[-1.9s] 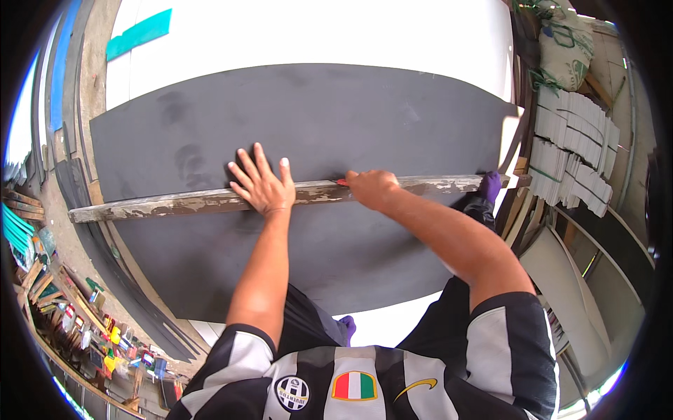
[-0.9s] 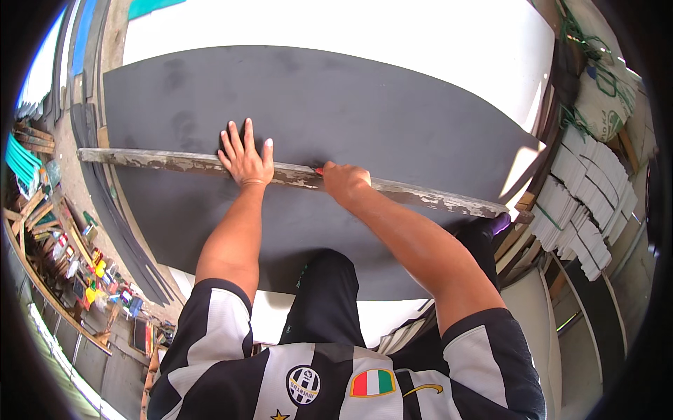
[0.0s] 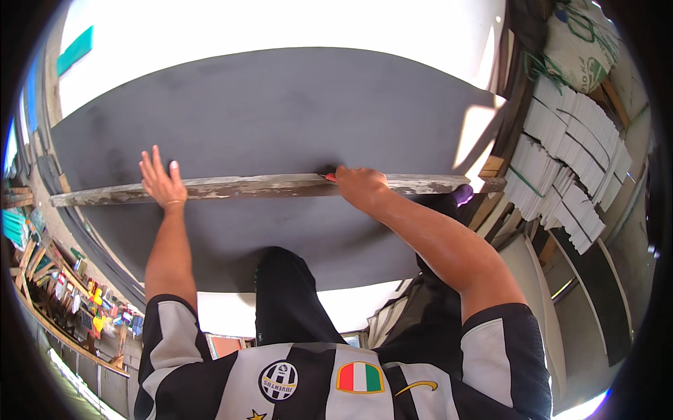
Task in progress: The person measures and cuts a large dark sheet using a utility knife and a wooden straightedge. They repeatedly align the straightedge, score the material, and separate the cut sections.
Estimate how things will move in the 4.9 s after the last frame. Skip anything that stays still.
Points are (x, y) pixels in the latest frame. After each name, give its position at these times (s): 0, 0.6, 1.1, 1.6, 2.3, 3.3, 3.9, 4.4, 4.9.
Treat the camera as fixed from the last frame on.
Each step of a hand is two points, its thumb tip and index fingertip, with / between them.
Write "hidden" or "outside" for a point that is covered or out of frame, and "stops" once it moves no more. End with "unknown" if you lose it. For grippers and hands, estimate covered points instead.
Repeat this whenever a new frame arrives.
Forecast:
red utility knife: (331, 176) (430, 182) (480, 185) (474, 148) (279, 145) (276, 164) (92, 181) (71, 194) (71, 180)
long worn wooden straightedge: (240, 186) (240, 186) (240, 186) (240, 186) (234, 179) (220, 188) (112, 221) stops
left hand: (172, 160)/(153, 147) (154, 166)/(141, 152) (151, 168)/(138, 153) (167, 162)/(149, 147) (195, 155)/(168, 140) (209, 170)/(182, 152) (132, 189)/(137, 177) (112, 188)/(117, 181) (91, 176)/(93, 176)
right hand: (355, 191)/(353, 180) (444, 191)/(445, 184) (494, 192)/(492, 187) (472, 153)/(476, 151) (287, 152)/(294, 146) (281, 173)/(286, 168) (97, 189)/(98, 176) (80, 198)/(83, 192) (76, 182)/(79, 180)

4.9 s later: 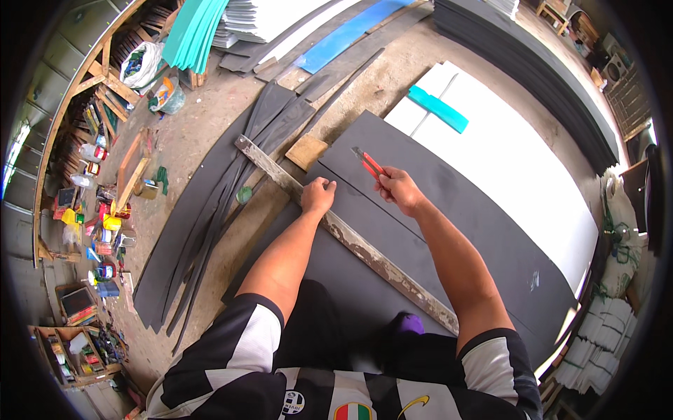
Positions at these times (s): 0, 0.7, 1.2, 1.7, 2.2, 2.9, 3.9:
red utility knife: (371, 165) (355, 169) (367, 177) (359, 173) (332, 170) (347, 181) (342, 179)
large dark grey sheet: (366, 235) (366, 235) (366, 235) (366, 235) (366, 235) (366, 235) (338, 232)
left hand: (334, 182)/(325, 182) (337, 148)/(337, 155) (340, 148)/(339, 158) (313, 170)/(301, 163) (308, 172)/(304, 172) (308, 169)/(302, 171) (311, 162)/(310, 166)
right hand: (380, 175)/(373, 175) (370, 165)/(364, 180) (380, 177)/(376, 189) (367, 185)/(369, 179) (341, 179)/(343, 175) (361, 194)/(361, 190) (354, 192)/(355, 184)

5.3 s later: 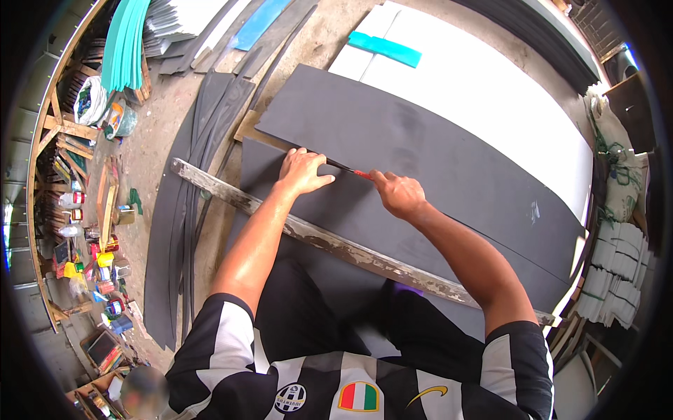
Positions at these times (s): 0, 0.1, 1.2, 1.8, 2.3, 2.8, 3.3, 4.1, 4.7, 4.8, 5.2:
red utility knife: (361, 174) (363, 174) (398, 191) (468, 223) (444, 209) (432, 208) (501, 240) (450, 185) (446, 194) (445, 193) (450, 169)
large dark grey sheet: (345, 218) (346, 219) (374, 233) (385, 238) (392, 240) (394, 242) (397, 244) (394, 257) (413, 271) (414, 272) (410, 259)
left hand: (331, 179)/(320, 163) (331, 179)/(320, 163) (368, 200)/(356, 183) (369, 200)/(357, 181) (397, 213)/(384, 193) (397, 217)/(387, 192) (398, 216)/(387, 192) (428, 230)/(405, 220) (434, 243)/(419, 232) (435, 244)/(421, 233) (434, 227)/(416, 214)
right hand: (383, 186)/(378, 177) (386, 187)/(381, 179) (417, 200)/(416, 193) (485, 232)/(480, 227) (458, 218)/(455, 210) (448, 217)/(445, 210) (508, 244)/(508, 238) (460, 197)/(464, 191) (457, 202)/(460, 195) (456, 203)/(459, 195) (457, 183)/(459, 181)

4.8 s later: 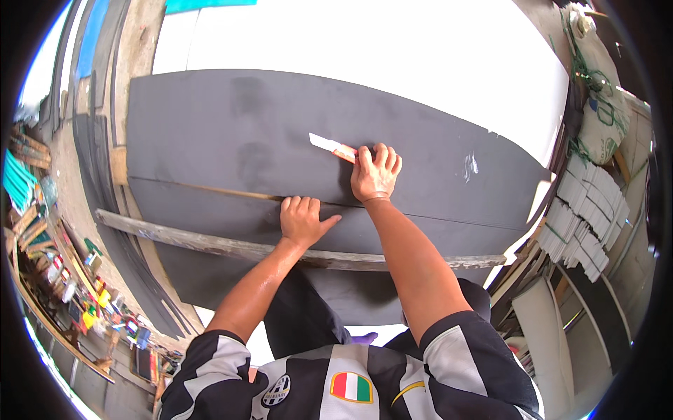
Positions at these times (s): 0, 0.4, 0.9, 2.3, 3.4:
red utility knife: (342, 151) (339, 126) (428, 205) (454, 212) (446, 216)
large dark grey sheet: (324, 239) (314, 235) (338, 227) (353, 229) (366, 247)
left hand: (336, 217)/(314, 211) (332, 198)/(306, 188) (338, 194)/(306, 178) (352, 211)/(329, 186) (382, 227)/(366, 205)
right hand: (358, 161)/(361, 151) (354, 141)/(356, 137) (434, 219)/(440, 209) (463, 222)/(466, 216) (463, 222)/(457, 214)

